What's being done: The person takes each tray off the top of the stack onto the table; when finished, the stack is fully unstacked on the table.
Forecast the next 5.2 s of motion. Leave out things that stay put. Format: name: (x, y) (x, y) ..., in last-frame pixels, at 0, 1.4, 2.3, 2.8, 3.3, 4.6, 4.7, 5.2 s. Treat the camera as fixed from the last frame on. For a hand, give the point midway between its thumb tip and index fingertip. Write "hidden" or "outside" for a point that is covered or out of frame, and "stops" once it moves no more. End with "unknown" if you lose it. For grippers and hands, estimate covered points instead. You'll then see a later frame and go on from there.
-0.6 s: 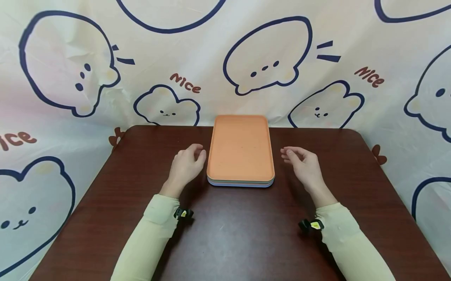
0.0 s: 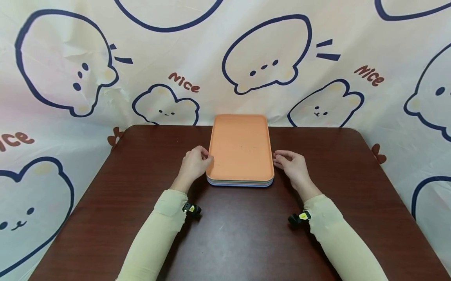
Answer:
orange plastic tray: (241, 147) (209, 145) (156, 150) (152, 150) (154, 151) (150, 151) stops
left hand: (205, 157) (169, 152) (114, 159) (109, 158) (116, 161) (192, 153) (198, 154) (203, 156)

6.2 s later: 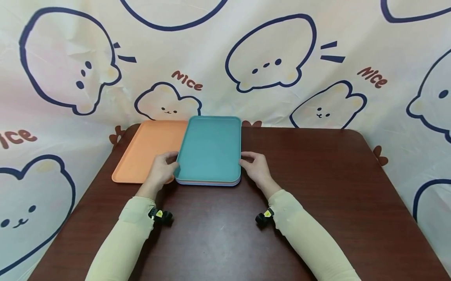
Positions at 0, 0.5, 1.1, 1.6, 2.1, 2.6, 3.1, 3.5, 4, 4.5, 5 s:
teal plastic tray: (211, 148) (211, 147) (228, 146) (265, 148) (277, 152) stops
right hand: (235, 157) (237, 154) (254, 151) (292, 156) (303, 158) (298, 161) (290, 153) (259, 153) (240, 153) (233, 156) (240, 151)

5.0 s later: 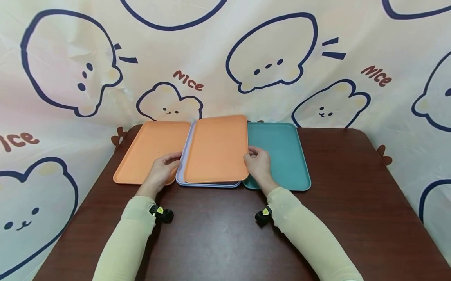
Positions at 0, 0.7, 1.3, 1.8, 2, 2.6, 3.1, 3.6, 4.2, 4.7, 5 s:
orange plastic tray: (218, 148) (241, 149) (307, 154) (331, 155) (337, 154) stops
right hand: (242, 151) (269, 150) (337, 158) (366, 161) (372, 161) (371, 160) (368, 159) (340, 152) (292, 153) (263, 156) (251, 157)

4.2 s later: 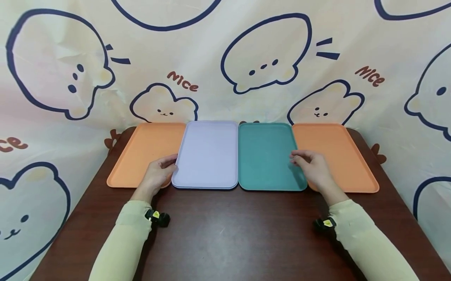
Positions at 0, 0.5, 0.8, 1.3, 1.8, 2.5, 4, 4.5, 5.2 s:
lavender plastic tray: (208, 153) (208, 153) (208, 153) (208, 153) (208, 153) (212, 151) (243, 179) (246, 198) (247, 221)
right hand: (288, 154) (260, 157) (247, 158) (235, 159) (232, 161) (237, 155) (269, 157) (267, 166) (261, 180)

